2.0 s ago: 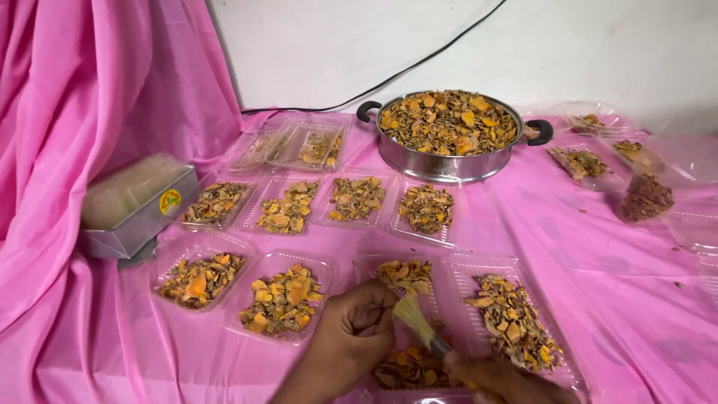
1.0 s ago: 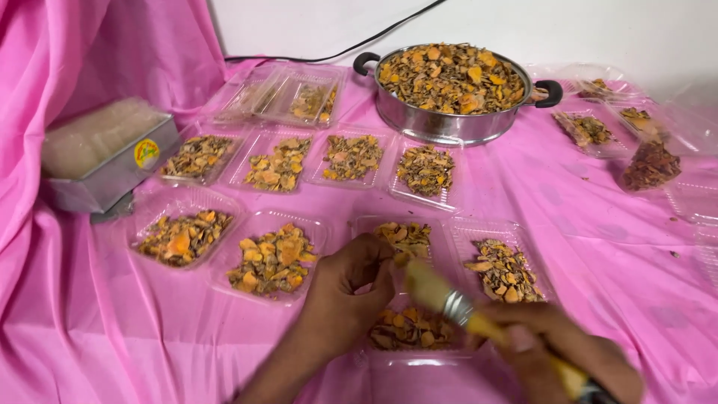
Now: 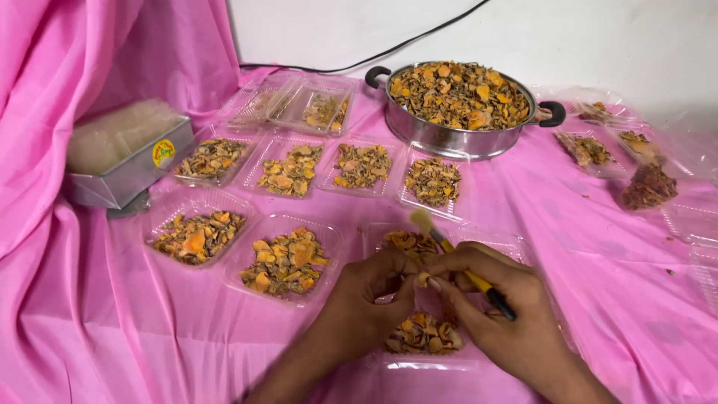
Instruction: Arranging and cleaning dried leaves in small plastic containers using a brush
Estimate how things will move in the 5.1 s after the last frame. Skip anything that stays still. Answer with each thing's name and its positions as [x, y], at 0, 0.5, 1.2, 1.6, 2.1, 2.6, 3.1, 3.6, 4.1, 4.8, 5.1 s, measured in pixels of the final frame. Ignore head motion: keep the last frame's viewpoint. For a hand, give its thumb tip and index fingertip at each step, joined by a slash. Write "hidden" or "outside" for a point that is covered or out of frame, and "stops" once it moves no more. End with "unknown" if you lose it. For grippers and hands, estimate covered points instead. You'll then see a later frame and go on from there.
yellow-handled paintbrush: [461, 263] [458, 273] [479, 310] [493, 335] [466, 317] [482, 261] [450, 221] [418, 285] [474, 296] [480, 281] [479, 279]
small tan dried slice: [422, 278] [424, 272] [408, 261] [410, 261] [399, 258] [410, 258] [420, 232] hidden hidden hidden hidden
thin brownish dried slice: hidden hidden hidden hidden hidden hidden hidden hidden [429, 313] [431, 293] [429, 294]
left hand: [412, 285]/[412, 287] [415, 272]/[411, 286] [407, 269]/[390, 282] [398, 259]/[382, 278] [401, 257]/[393, 275] [400, 261]/[389, 278] [399, 268]/[400, 276] [390, 264]/[392, 272] [415, 294]/[416, 305] [420, 307]/[423, 310] [419, 307]/[426, 306]
right hand: [440, 281]/[432, 275] [451, 310]/[433, 286] [500, 332]/[479, 306] [491, 342]/[483, 328] [485, 326]/[476, 315] [472, 279]/[454, 268] [430, 226]/[418, 216] [390, 339]/[386, 338] [446, 323]/[437, 310] [436, 302]/[437, 287] [436, 300]/[435, 292]

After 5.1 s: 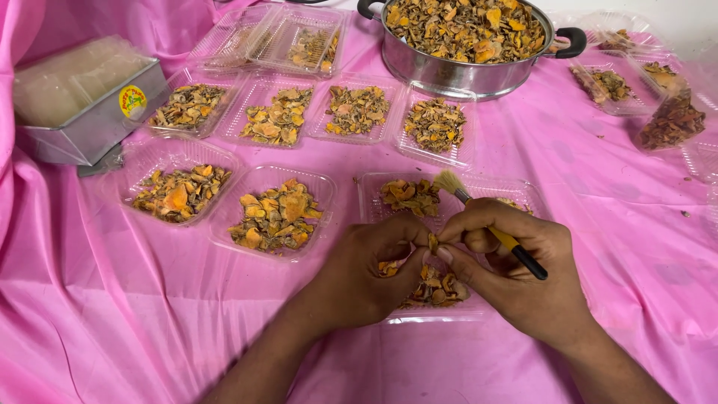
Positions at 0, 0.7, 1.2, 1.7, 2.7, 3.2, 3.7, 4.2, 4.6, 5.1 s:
yellow-handled paintbrush: [489, 224] [525, 292] [482, 303] [485, 304] [446, 222] [466, 224] [467, 229] [527, 301] [485, 315] [512, 222]
thin brownish dried slice: [433, 242] [419, 226] [409, 213] [408, 213] [414, 231] [425, 232] [426, 242] [418, 235] [417, 225] [419, 219]
left hand: [421, 256]/[429, 255] [411, 245]/[413, 238] [403, 228]/[402, 230] [404, 233]/[401, 231] [410, 241]/[401, 245] [417, 243]/[420, 251] [420, 256]/[428, 254] [409, 246]/[408, 251] [407, 238]/[410, 249] [408, 234]/[413, 236]
right hand: [440, 248]/[439, 240] [555, 307]/[513, 284] [506, 321]/[478, 297] [510, 308]/[479, 289] [435, 249]/[423, 223] [432, 241]/[434, 224] [432, 247]/[437, 237] [522, 312]/[525, 277] [489, 324]/[476, 290] [489, 240]/[467, 219]

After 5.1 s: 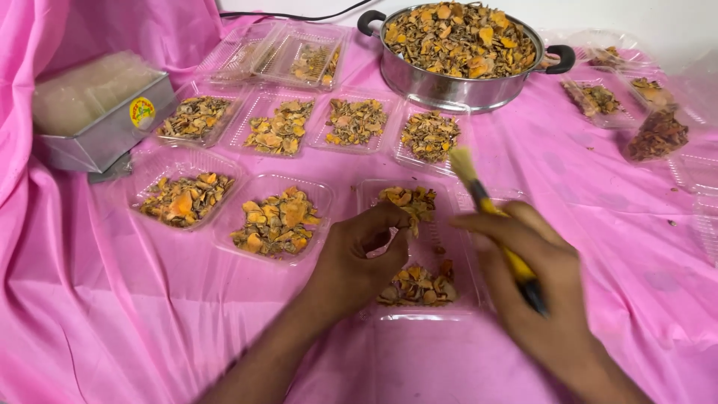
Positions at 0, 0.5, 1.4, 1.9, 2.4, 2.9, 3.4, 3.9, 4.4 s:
yellow-handled paintbrush: [498, 227] [455, 172] [460, 230] [477, 228] [486, 222] [489, 227] [523, 281] [467, 309] [518, 294]
thin brownish dried slice: [413, 224] [432, 186] hidden hidden hidden hidden hidden hidden hidden
round orange dried slice: hidden hidden hidden [440, 275] [429, 258] [420, 252] [411, 231] [410, 224] [414, 231]
left hand: [403, 239]/[407, 241] [397, 235]/[395, 237] [395, 237]/[393, 239] [402, 240]/[402, 248] [420, 256]/[425, 265] [408, 255]/[403, 262] [398, 232]/[382, 249] [401, 230]/[391, 245] [400, 233]/[386, 250]
right hand: [476, 243]/[457, 224] [447, 194]/[421, 185] [434, 280]/[431, 287] [442, 276]/[443, 280] [437, 255]/[440, 254] [466, 240]/[444, 227] [546, 279]/[508, 264] [497, 336]/[468, 292] [537, 287]/[498, 273]

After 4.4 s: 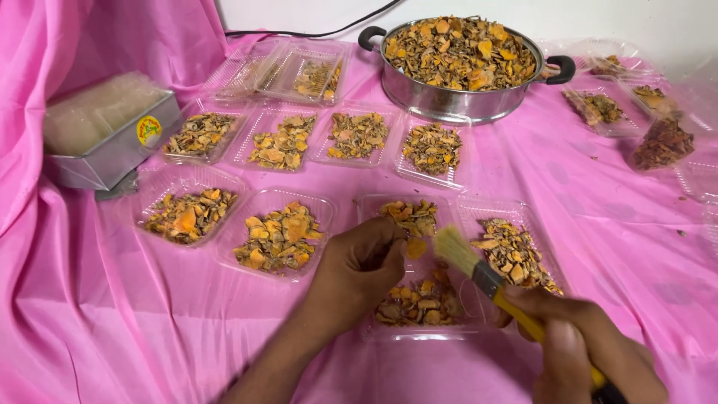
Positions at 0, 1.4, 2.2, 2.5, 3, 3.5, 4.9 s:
yellow-handled paintbrush: [521, 312] [472, 249] [507, 283] [513, 279] [458, 187] [458, 224] [498, 251]
round orange dried slice: [415, 247] [412, 248] [408, 247] [412, 247] [422, 208] hidden hidden
left hand: [401, 249]/[386, 266] [404, 263]/[394, 270] [398, 269]/[400, 269] [400, 270]/[391, 269] [401, 247]/[405, 242] [383, 243]/[391, 237] [407, 273]/[393, 283]
right hand: [539, 306]/[500, 290] [445, 278]/[431, 249] [555, 278]/[499, 269] [561, 278]/[510, 270] [429, 213]/[425, 204] [444, 282]/[437, 298] [463, 280]/[455, 262]

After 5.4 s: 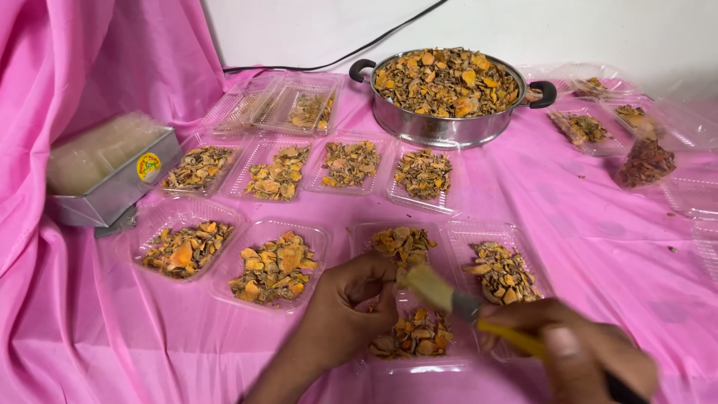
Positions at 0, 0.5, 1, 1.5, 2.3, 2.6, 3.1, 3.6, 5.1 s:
yellow-handled paintbrush: [510, 334] [494, 335] [477, 289] [452, 282] [470, 330] [471, 324] [495, 288] [427, 216] [474, 281]
pale beige dried slice: [402, 276] [401, 273] [405, 277] [412, 288] [388, 270] [390, 270] [398, 269] [398, 234] hidden
left hand: [396, 294]/[396, 294] [393, 293]/[402, 288] [398, 291]/[403, 287] [408, 293]/[413, 296] [383, 285]/[384, 285] [383, 284]/[380, 286] [387, 283]/[385, 287] [382, 270]/[383, 274] [408, 304]/[415, 301]
right hand: [554, 333]/[488, 322] [530, 335]/[474, 325] [458, 315]/[445, 292] [422, 295]/[418, 294] [468, 343]/[447, 310] [469, 339]/[448, 307] [484, 290]/[452, 281] [407, 238]/[401, 235] [429, 308]/[424, 307]

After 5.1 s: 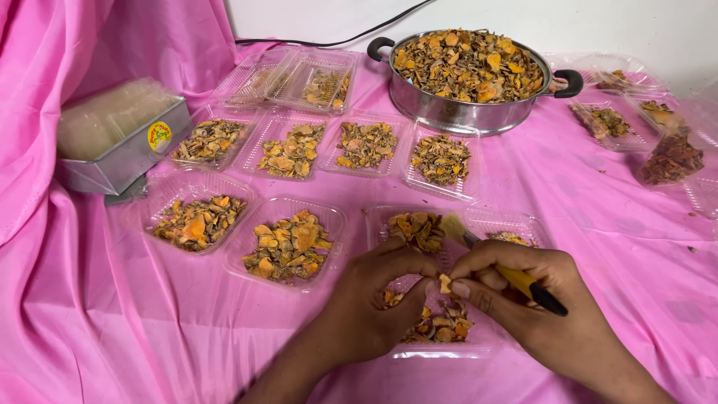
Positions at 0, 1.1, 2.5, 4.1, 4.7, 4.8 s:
yellow-handled paintbrush: [503, 266] hidden [474, 270] [483, 321] [458, 214] [453, 198]
small yellow-orange dried slice: [445, 283] [421, 269] [419, 269] [415, 254] [416, 237] [417, 223]
left hand: [432, 286]/[440, 283] [414, 282]/[405, 284] [412, 283]/[416, 283] [402, 262]/[399, 268] [406, 253]/[407, 255] [400, 251]/[403, 250]

